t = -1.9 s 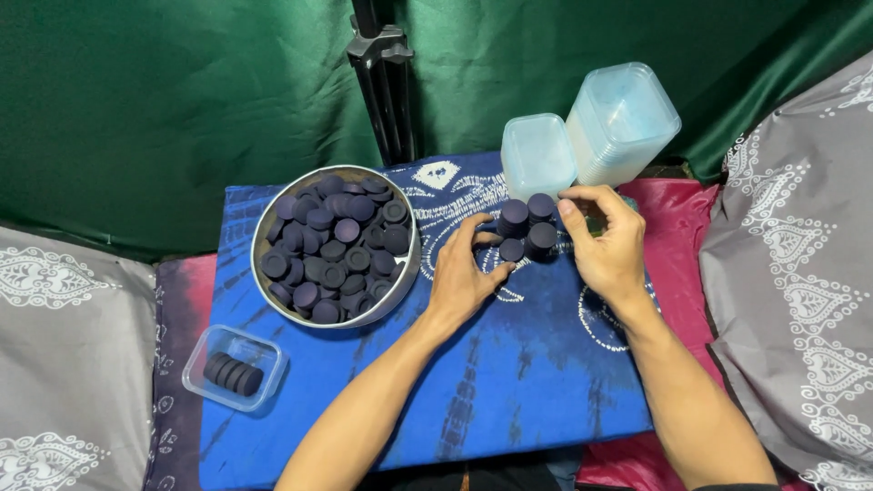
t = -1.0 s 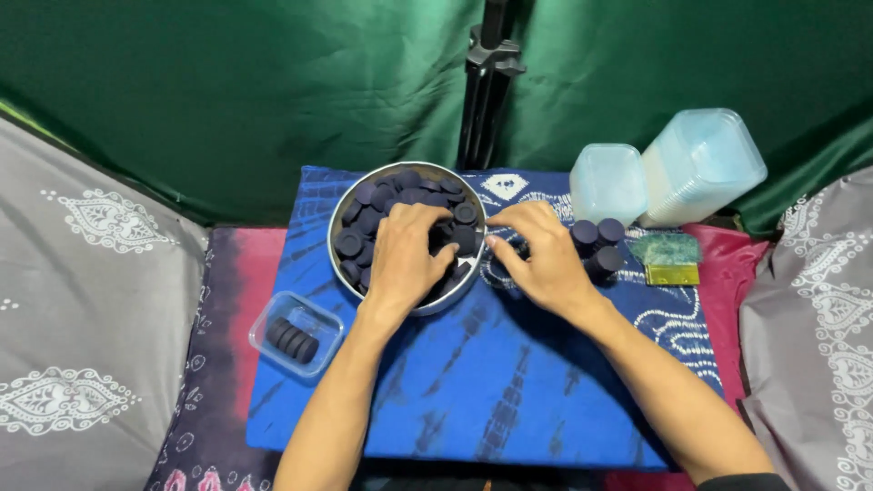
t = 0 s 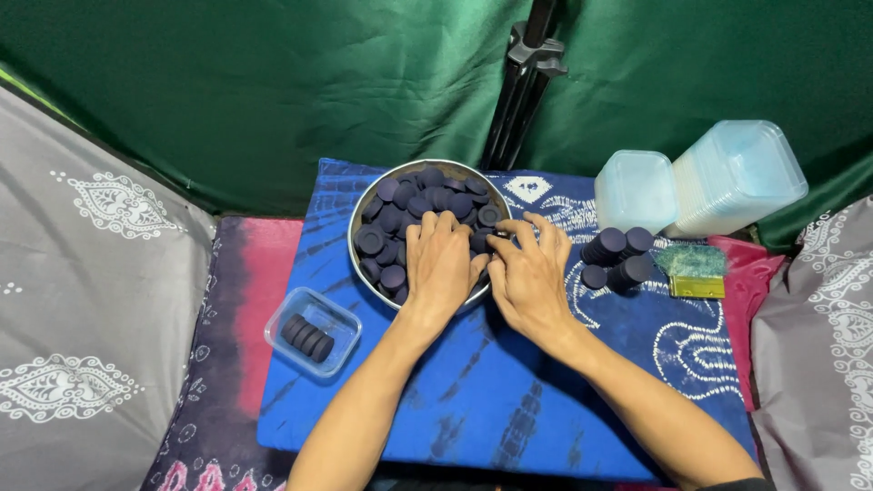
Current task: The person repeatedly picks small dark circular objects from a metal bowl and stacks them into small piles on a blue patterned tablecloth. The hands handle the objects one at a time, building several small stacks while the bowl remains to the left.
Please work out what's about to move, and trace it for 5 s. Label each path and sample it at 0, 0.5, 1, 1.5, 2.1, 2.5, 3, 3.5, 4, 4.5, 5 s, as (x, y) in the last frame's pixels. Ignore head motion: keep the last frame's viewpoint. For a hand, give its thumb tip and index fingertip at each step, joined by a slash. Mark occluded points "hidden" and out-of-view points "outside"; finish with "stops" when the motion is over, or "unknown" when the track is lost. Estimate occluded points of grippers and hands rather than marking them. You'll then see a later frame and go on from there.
dark round disc: hidden hidden (485, 245) (559, 252) (609, 268) (601, 269) stops
dark round disc: (637, 269) (637, 269) (637, 269) (637, 269) (637, 269) (637, 269) (637, 269) (637, 269) (672, 300) (660, 268) (650, 268)
left hand: (483, 261)/(467, 240) (476, 259)/(472, 241) (479, 238)/(471, 229) (549, 275)/(548, 232) (604, 288)/(603, 253) (598, 285)/(600, 254) (598, 293)/(596, 264) (600, 296)/(591, 265) stops
right hand: (501, 260)/(491, 243) (488, 253)/(485, 242) (484, 262)/(474, 225) (554, 270)/(566, 237) (614, 285)/(620, 271) (610, 283)/(613, 275) (633, 286)/(615, 271) (657, 314)/(671, 269) (658, 317)/(663, 279) (641, 280)/(667, 265) (635, 279)/(658, 272)

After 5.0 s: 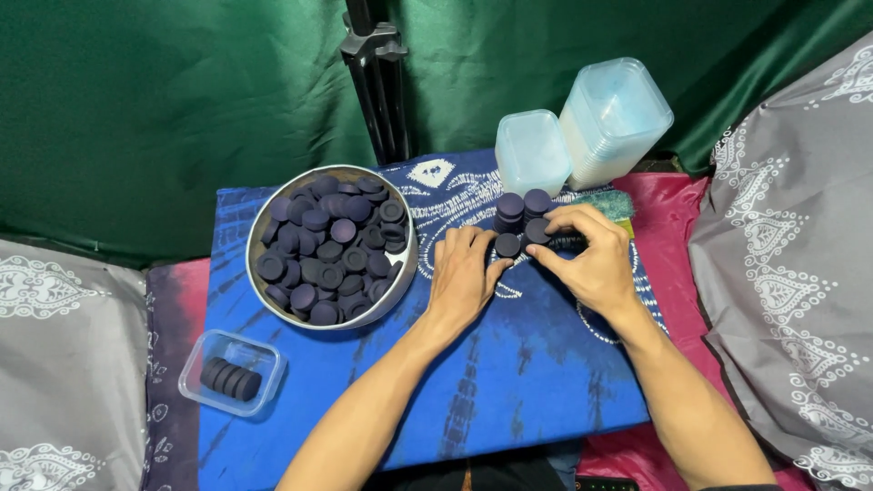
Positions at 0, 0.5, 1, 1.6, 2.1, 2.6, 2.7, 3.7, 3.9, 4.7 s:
dark round disc: hidden hidden hidden hidden hidden hidden hidden hidden (384, 217) (441, 224)
left hand: (511, 265)/(494, 240) (513, 265)/(496, 240) (514, 265)/(497, 241) (511, 266)/(496, 240) (469, 265)/(465, 233) (382, 244)/(376, 221) (382, 242)/(376, 222) (390, 240)/(381, 228) (389, 232)/(376, 221) (446, 242)/(433, 206)
right hand: (531, 244)/(549, 232) (530, 242)/(553, 227) (530, 243)/(551, 224) (527, 246)/(551, 221) (503, 239)/(526, 225) (392, 232)/(402, 224) (392, 234)/(402, 225) (398, 238)/(400, 225) (393, 231)/(393, 211) (454, 237)/(453, 223)

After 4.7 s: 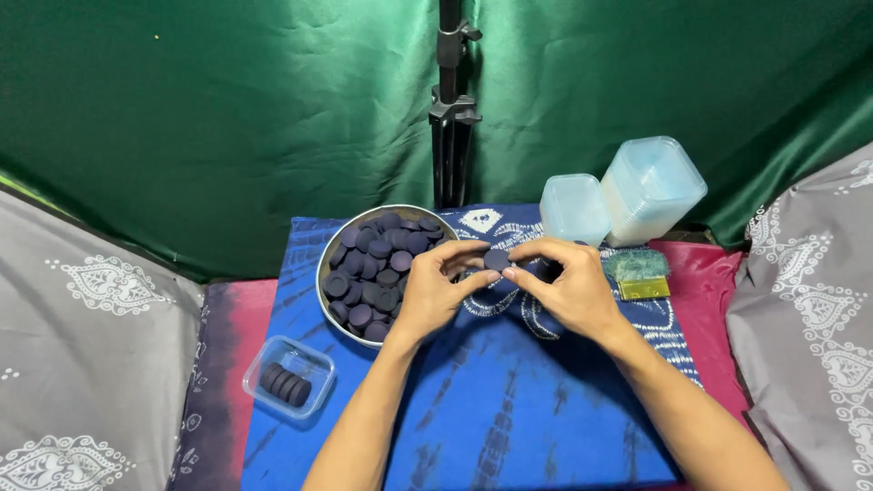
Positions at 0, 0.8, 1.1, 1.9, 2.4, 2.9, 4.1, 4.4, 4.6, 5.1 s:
dark round disc: (496, 259) (538, 280) (547, 287) (553, 284) (554, 284) (548, 285) (548, 285) (548, 285) (548, 285) hidden
dark round disc: hidden hidden hidden hidden hidden hidden (390, 291) (405, 271) (428, 260) (508, 266)
left hand: (498, 277)/(488, 245) (539, 296)/(533, 266) (549, 301)/(542, 272) (557, 300)/(543, 274) (554, 301)/(545, 280) (529, 297)/(523, 268) (393, 295)/(385, 281) (408, 276)/(403, 265) (435, 274)/(425, 266) (515, 284)/(503, 248)
right hand: (507, 272)/(508, 259) (561, 271)/(558, 264) (589, 254)/(587, 248) (586, 254)/(587, 250) (584, 256)/(584, 252) (556, 253)/(556, 249) (398, 300)/(391, 283) (414, 275)/(405, 260) (441, 269)/(432, 258) (522, 279)/(518, 259)

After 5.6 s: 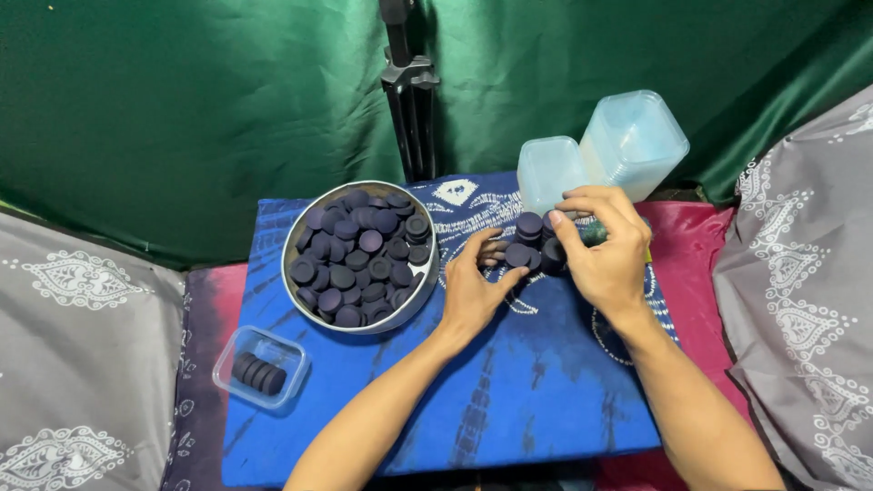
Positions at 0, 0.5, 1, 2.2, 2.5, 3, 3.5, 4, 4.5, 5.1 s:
left hand: (526, 270)/(500, 227) (539, 275)/(512, 229) (537, 274)/(510, 233) (533, 244)/(532, 210) (533, 242)/(533, 211) (533, 242)/(530, 210) (533, 244)/(529, 213) (450, 242)/(440, 208) (365, 291)/(362, 265) (371, 271)/(369, 263)
right hand: (555, 209)/(559, 207) (559, 210)/(565, 210) (560, 214)/(567, 210) (554, 219)/(554, 213) (554, 220)/(554, 213) (554, 223)/(562, 207) (556, 223)/(563, 208) (498, 226)/(502, 217) (380, 277)/(377, 259) (382, 274)/(379, 263)

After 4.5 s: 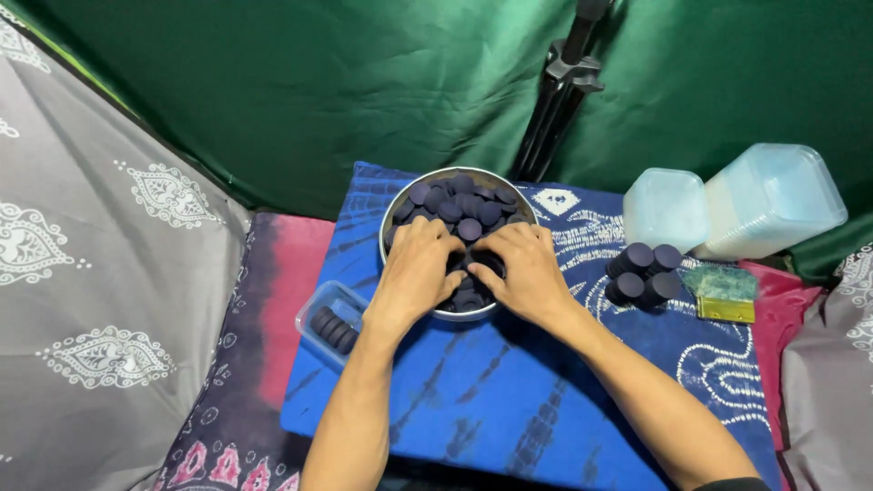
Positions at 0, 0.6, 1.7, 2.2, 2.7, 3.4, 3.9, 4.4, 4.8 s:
dark round disc: hidden hidden (501, 242) (585, 250) (634, 280) stops
left hand: (456, 277)/(460, 251) (467, 259)/(466, 251) (506, 259)/(504, 223) (590, 269)/(592, 235) (642, 300)/(627, 245) (650, 304)/(632, 255) (647, 302)/(630, 262) (642, 303)/(631, 268) (641, 303)/(634, 270)
right hand: (475, 268)/(476, 249) (476, 265)/(474, 253) (511, 249)/(507, 230) (609, 271)/(597, 238) (694, 271)/(685, 249) (692, 270)/(695, 256) (681, 270)/(688, 256) (663, 299)/(682, 268) (665, 295)/(685, 267)

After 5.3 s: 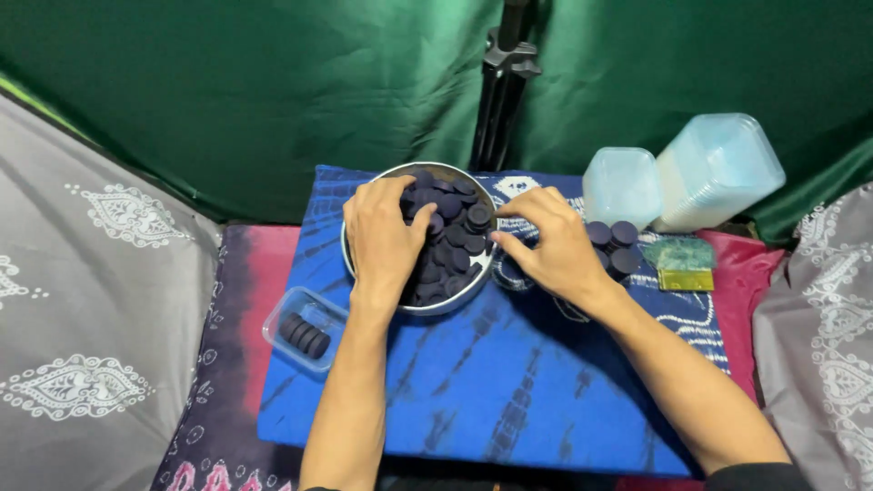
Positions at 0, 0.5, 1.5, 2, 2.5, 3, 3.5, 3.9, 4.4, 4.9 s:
dark purple round disc: hidden (408, 204) (472, 202) (571, 242) (592, 253) (596, 254) (597, 255) (597, 256) (598, 255) hidden
left hand: (429, 210)/(412, 182) (417, 225)/(399, 198) (479, 218)/(469, 182) (578, 261)/(568, 227) (601, 274)/(590, 239) (604, 275)/(594, 241) (603, 275)/(592, 244) (601, 274)/(590, 248) (600, 273)/(590, 250) (488, 234)/(485, 202)
right hand: (498, 233)/(498, 214) (430, 223)/(418, 201) (492, 237)/(481, 204) (594, 271)/(577, 243) (631, 277)/(603, 260) (634, 276)/(606, 261) (632, 275)/(605, 260) (630, 275)/(605, 262) (628, 273)/(606, 261) (549, 237)/(543, 222)

